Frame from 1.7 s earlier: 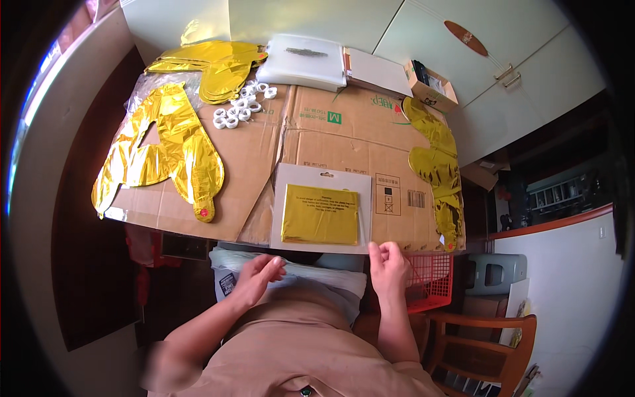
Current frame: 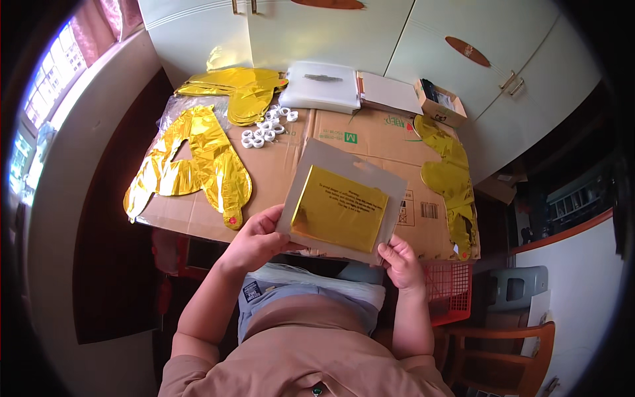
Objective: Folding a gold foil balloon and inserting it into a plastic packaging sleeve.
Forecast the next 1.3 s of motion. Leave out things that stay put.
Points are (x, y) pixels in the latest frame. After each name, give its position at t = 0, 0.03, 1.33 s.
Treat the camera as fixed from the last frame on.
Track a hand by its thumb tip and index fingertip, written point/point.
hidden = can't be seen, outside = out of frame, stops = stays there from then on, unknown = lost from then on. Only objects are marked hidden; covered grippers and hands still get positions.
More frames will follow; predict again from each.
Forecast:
plastic sleeve with folded gold balloon: (342, 202) (343, 201) (493, 234)
left hand: (291, 238)/(305, 210) (290, 237)/(306, 207) (326, 256)/(333, 213)
right hand: (382, 242)/(371, 235) (384, 239)/(374, 232) (496, 253)/(488, 243)

